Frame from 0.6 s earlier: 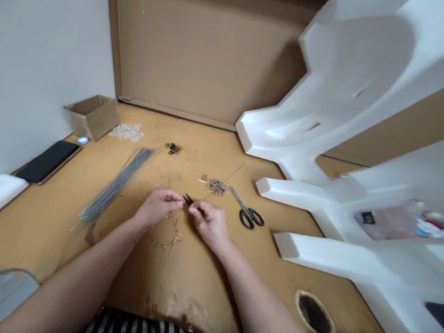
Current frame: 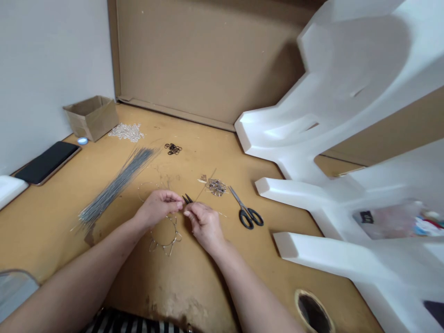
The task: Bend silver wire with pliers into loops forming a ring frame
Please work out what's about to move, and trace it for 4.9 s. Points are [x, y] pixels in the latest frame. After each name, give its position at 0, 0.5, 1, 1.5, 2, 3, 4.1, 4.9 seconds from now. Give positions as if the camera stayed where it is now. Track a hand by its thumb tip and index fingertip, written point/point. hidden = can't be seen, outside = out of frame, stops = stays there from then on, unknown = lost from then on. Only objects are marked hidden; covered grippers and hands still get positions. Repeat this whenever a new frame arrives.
single long silver wire: [201, 191] [208, 192] [218, 189] [218, 188] [200, 194] [220, 189] [217, 186] [212, 186]
left hand: [183, 204]/[184, 204] [185, 206]/[185, 206] [187, 216]/[185, 215] [184, 201]/[184, 200] [182, 203]/[184, 203] [188, 214]/[184, 215] [192, 212]/[184, 213] [193, 211]/[185, 211]
right hand: [187, 208]/[183, 216] [188, 207]/[187, 213] [190, 205]/[191, 210] [193, 205]/[191, 210] [187, 210]/[182, 216] [193, 200]/[194, 205] [196, 200]/[190, 202] [184, 203]/[188, 207]

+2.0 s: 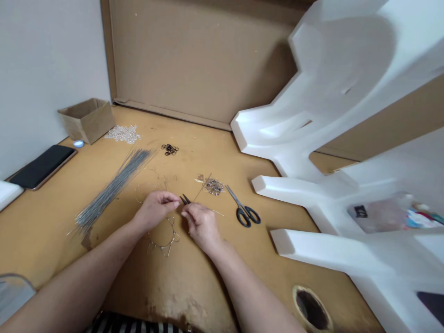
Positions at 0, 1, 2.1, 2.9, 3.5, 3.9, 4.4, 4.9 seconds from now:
yellow-handled pliers: [187, 203] [187, 203] [187, 203] [187, 203] [194, 212] [194, 209] [198, 203] [186, 205]
single long silver wire: [197, 194] [216, 189] [213, 186] [208, 185] [196, 172] [192, 167] [188, 166] [183, 162]
left hand: [178, 203]/[181, 204] [185, 215]/[181, 215] [188, 211]/[181, 213] [189, 211]/[182, 211] [177, 198]/[170, 196] [176, 195]/[169, 192] [174, 192]/[167, 190] [170, 187]/[165, 189]
right hand: [184, 210]/[179, 217] [189, 200]/[191, 205] [192, 200]/[186, 202] [181, 203]/[185, 207] [189, 212]/[194, 209] [194, 220]/[196, 220] [204, 205]/[203, 210] [192, 202]/[190, 213]

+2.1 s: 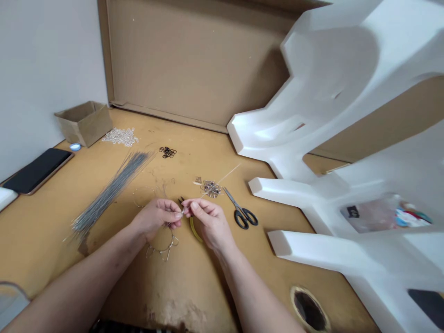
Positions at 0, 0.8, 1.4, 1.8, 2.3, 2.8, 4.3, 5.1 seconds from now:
yellow-handled pliers: [191, 216] [191, 216] [192, 215] [192, 212] [196, 206] [184, 208] [183, 209] [183, 211]
single long silver wire: [210, 189] [206, 188] [194, 175] [189, 170] [186, 169] [180, 165] [192, 189] [193, 190]
left hand: [186, 215]/[179, 216] [187, 214]/[180, 214] [176, 201]/[168, 199] [174, 198]/[167, 196] [172, 196]/[165, 194] [168, 191]/[163, 192] [174, 204]/[172, 203] [172, 206]/[172, 204]
right hand: [190, 203]/[184, 205] [179, 206]/[183, 210] [187, 215]/[192, 211] [192, 222]/[194, 223] [202, 208]/[201, 213] [190, 205]/[189, 217] [179, 212]/[184, 222] [174, 217]/[176, 219]

